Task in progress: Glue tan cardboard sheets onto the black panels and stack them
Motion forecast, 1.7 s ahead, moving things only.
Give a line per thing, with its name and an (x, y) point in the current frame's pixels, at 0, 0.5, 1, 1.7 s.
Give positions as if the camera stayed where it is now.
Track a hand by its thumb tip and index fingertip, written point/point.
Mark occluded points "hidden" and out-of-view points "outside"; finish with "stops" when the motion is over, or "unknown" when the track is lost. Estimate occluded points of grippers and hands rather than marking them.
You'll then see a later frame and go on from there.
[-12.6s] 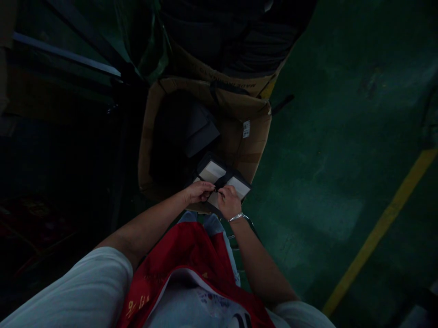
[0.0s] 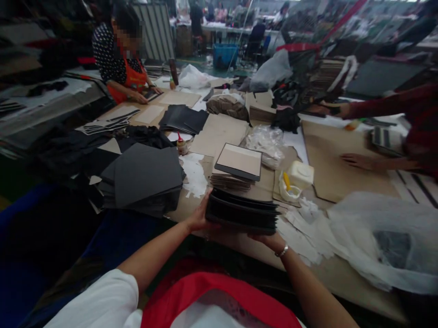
stack of black panels: (242, 210) (239, 214) (217, 213) (148, 166)
left hand: (218, 226)/(210, 189) (219, 217)/(209, 184) (145, 214)/(152, 185) (97, 190)/(113, 172)
right hand: (249, 235)/(250, 225) (257, 228)/(252, 218) (239, 221)/(230, 217) (151, 180)/(153, 177)

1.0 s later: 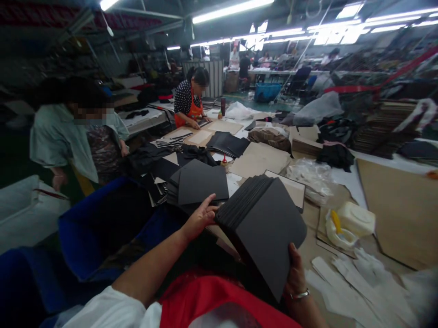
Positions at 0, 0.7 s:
stack of black panels: (264, 232) (217, 180)
left hand: (216, 214)/(215, 194) (175, 190)/(185, 179)
right hand: (288, 244)/(276, 240) (221, 191)/(217, 189)

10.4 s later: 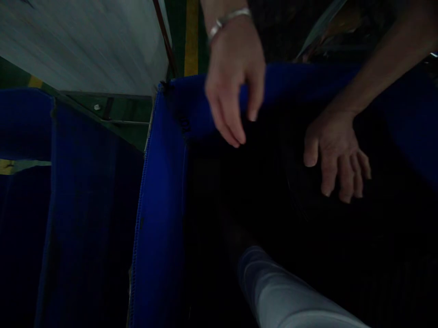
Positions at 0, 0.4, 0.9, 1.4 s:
left hand: (243, 86)/(244, 93) (176, 105)/(178, 97) unknown

